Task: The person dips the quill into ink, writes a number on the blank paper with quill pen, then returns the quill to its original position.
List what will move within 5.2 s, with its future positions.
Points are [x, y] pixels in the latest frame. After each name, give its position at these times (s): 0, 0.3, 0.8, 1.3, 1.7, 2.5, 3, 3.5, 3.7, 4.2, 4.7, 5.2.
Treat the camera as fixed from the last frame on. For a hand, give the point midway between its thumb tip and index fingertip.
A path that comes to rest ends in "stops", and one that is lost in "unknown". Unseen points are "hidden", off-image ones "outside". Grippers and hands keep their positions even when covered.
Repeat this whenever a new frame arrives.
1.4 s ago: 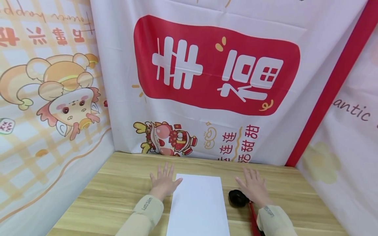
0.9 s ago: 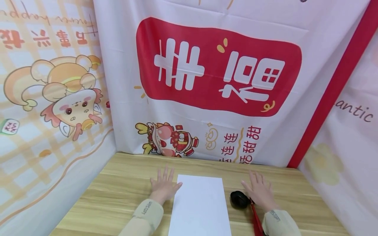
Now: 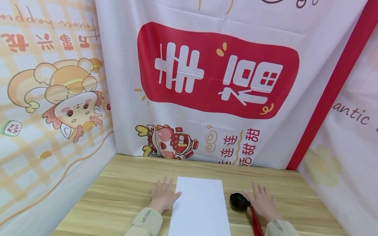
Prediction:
red feather quill pen: [256, 222] [256, 222] [256, 222] [256, 222] [256, 222] [254, 222] [254, 217] [250, 213] [250, 213] [249, 203] [250, 183] [256, 184]
left hand: [174, 184] [175, 188] [178, 194] [180, 198] [180, 200] [180, 204] stops
right hand: [246, 185] [247, 190] [249, 195] [248, 204] [248, 208] [247, 211] [249, 209] [248, 198] [249, 195] [246, 192] [246, 191] [243, 190]

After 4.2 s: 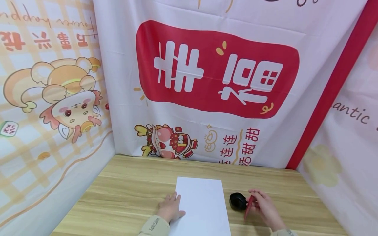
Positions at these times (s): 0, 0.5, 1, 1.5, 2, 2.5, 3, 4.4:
red feather quill pen: [250, 203] [251, 183] [257, 184] [263, 188] [264, 189] [259, 190] [257, 191] [250, 179]
right hand: [246, 192] [246, 191] [243, 190] [241, 188] [240, 191] [241, 196] [241, 198] [235, 185]

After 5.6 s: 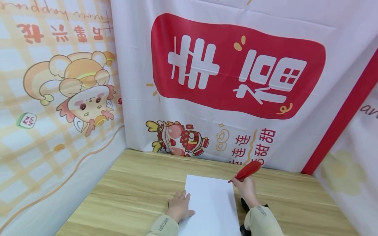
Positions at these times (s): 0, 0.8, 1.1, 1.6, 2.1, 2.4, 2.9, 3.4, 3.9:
red feather quill pen: [246, 172] [236, 172] [232, 172] [229, 173] [227, 174] stops
right hand: [230, 178] [222, 178] [220, 179] [216, 180] stops

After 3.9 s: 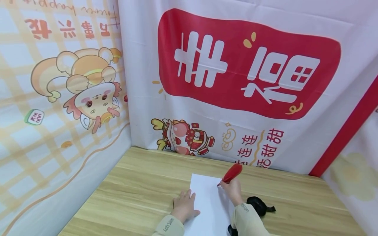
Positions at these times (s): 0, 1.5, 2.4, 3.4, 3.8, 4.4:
red feather quill pen: [230, 174] [227, 178] [227, 181] [227, 186] stops
right hand: [220, 181] [216, 185] [214, 190] [214, 196] [215, 198] [215, 199]

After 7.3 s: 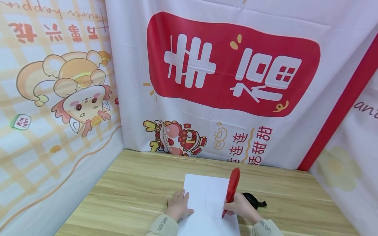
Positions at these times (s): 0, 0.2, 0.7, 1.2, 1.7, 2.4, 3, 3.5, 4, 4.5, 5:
red feather quill pen: [232, 190] [233, 189] [235, 188] [237, 186] [238, 185] [239, 184] [237, 184] [235, 183] [233, 183] [230, 182] [227, 181]
right hand: [222, 205] [225, 205] [227, 203] [228, 200] [230, 199] [230, 197] [229, 194] [227, 192] [224, 191] [222, 190] [218, 189]

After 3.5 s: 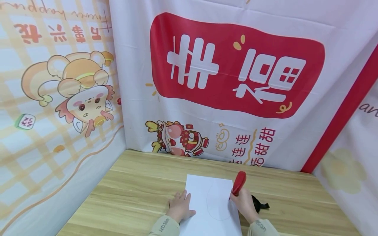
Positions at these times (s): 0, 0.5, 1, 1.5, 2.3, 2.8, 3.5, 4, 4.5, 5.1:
red feather quill pen: [237, 185] [235, 185] [233, 184] [230, 183] [225, 183] [223, 184] [219, 185] stops
right hand: [229, 194] [226, 193] [224, 191] [220, 191] [216, 191] [213, 192] [209, 193] stops

